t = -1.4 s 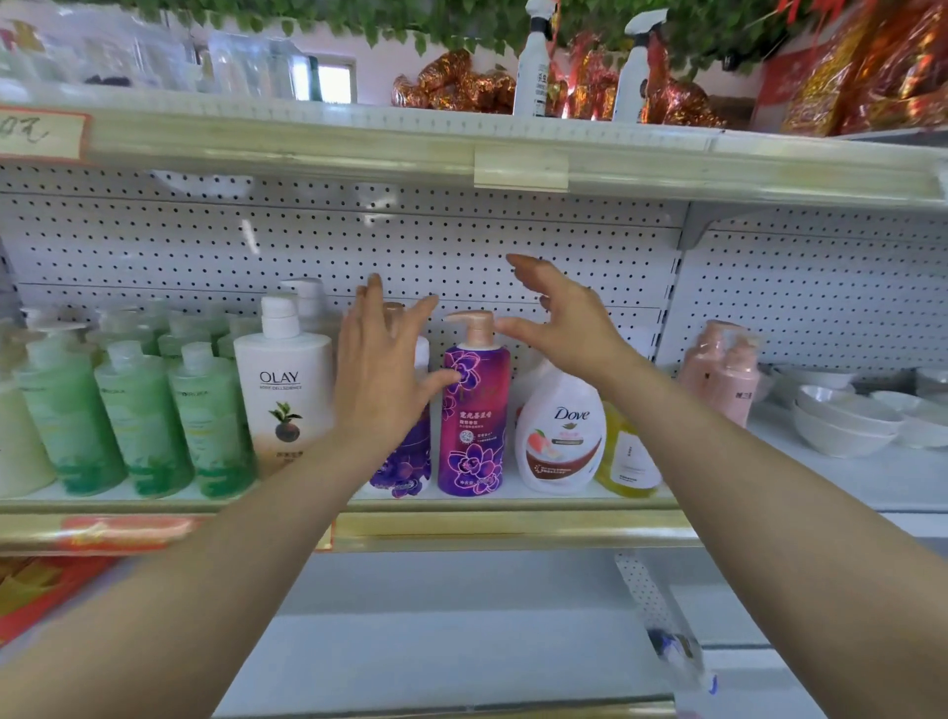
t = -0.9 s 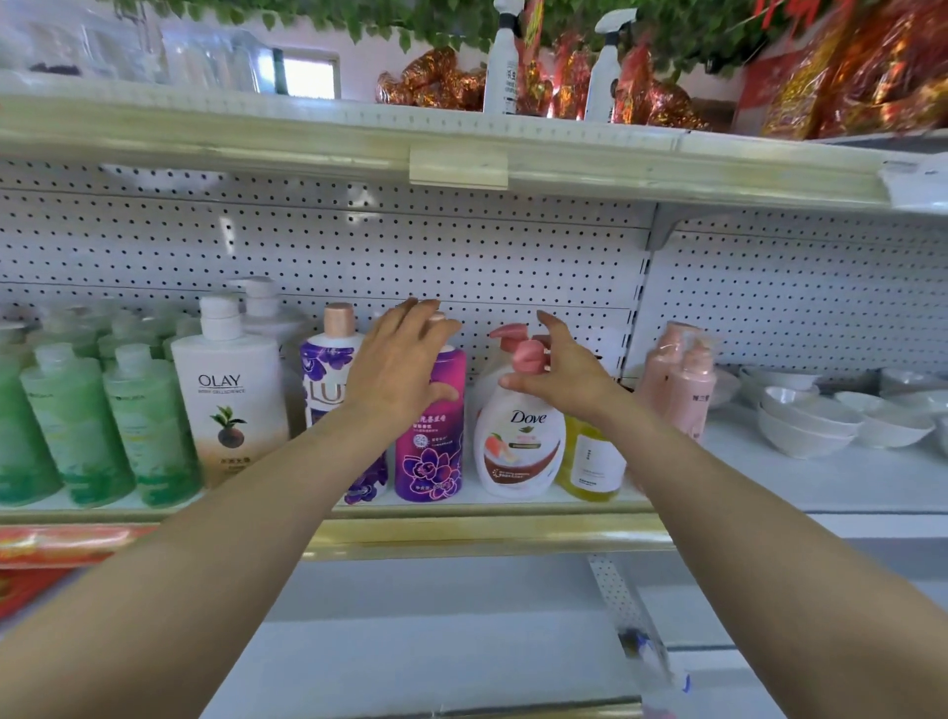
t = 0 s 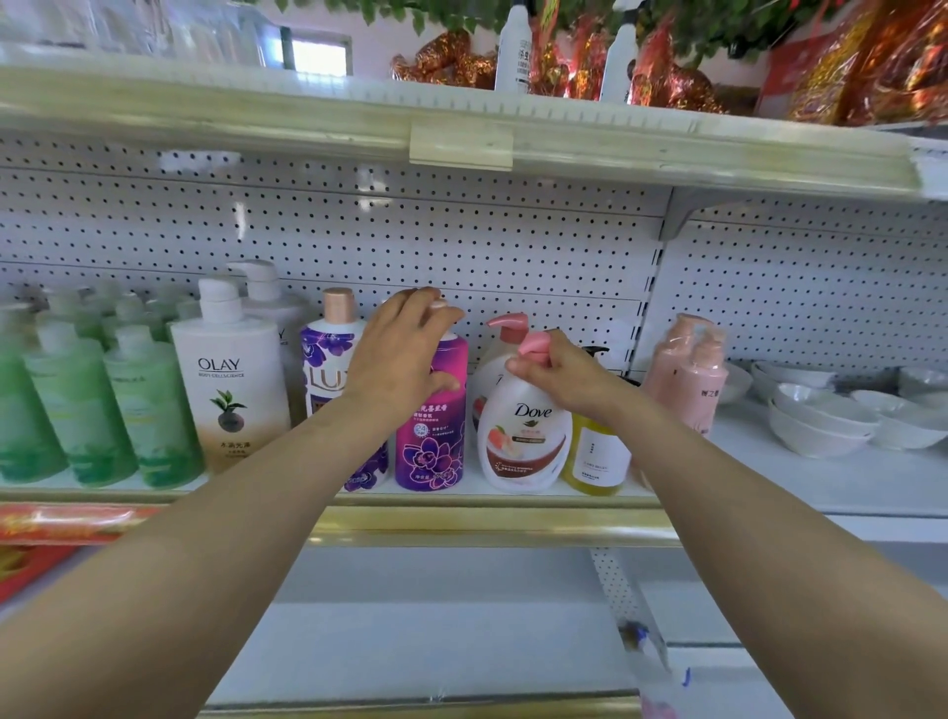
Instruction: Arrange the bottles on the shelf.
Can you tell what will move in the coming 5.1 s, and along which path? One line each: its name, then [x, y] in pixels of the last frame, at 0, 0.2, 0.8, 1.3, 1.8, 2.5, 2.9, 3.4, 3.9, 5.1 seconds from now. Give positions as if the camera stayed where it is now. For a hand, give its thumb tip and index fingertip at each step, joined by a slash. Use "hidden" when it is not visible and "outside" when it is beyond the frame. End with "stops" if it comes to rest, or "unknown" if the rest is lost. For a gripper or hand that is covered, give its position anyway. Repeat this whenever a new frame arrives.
yellow bottle with black pump: [600, 448] [600, 448] [600, 448] [600, 448] [600, 448] [601, 445] [603, 445] [606, 444] [606, 444] [625, 444]
left hand: [458, 385]/[453, 307] [457, 385]/[454, 306] [454, 385]/[455, 321] [456, 384]/[461, 325] [521, 380]/[519, 297] [545, 405]/[548, 340] [545, 405]/[545, 340] [542, 403]/[545, 336] [543, 406]/[544, 340] [627, 464]/[626, 402]
right hand: [507, 361]/[519, 354] [496, 394]/[523, 351] [503, 395]/[516, 354] [502, 399]/[519, 352] [557, 352]/[576, 306] [590, 439]/[582, 385] [571, 413]/[584, 361] [555, 346]/[564, 343] [583, 327]/[587, 316] [682, 441]/[691, 408]

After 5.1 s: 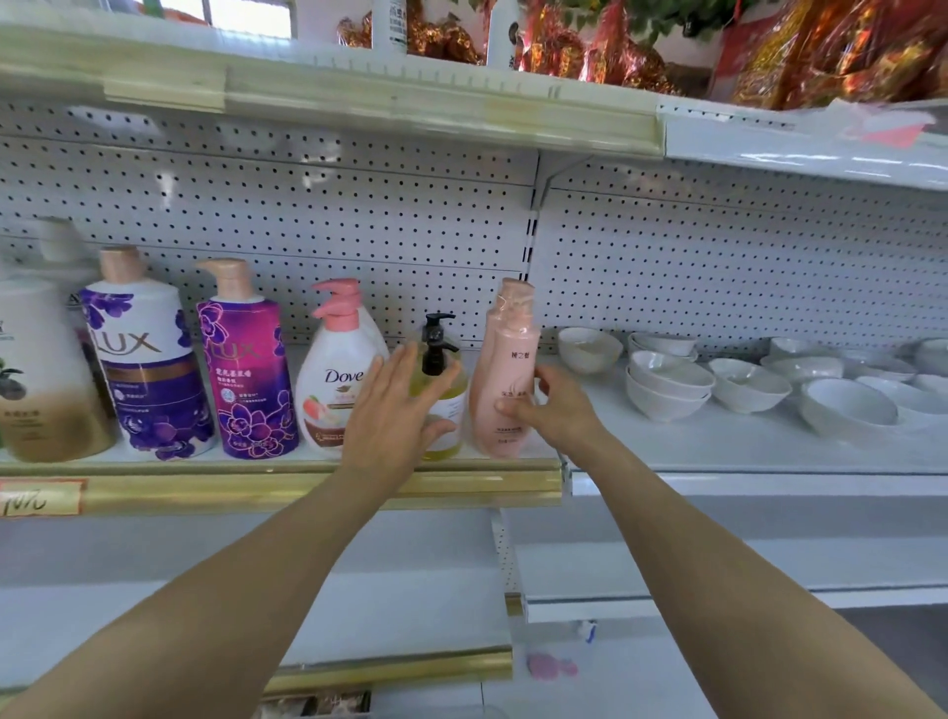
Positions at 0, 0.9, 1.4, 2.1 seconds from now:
left hand: [447, 427]/[448, 366] [451, 427]/[449, 378] [455, 411]/[450, 376] [451, 406]/[449, 374]

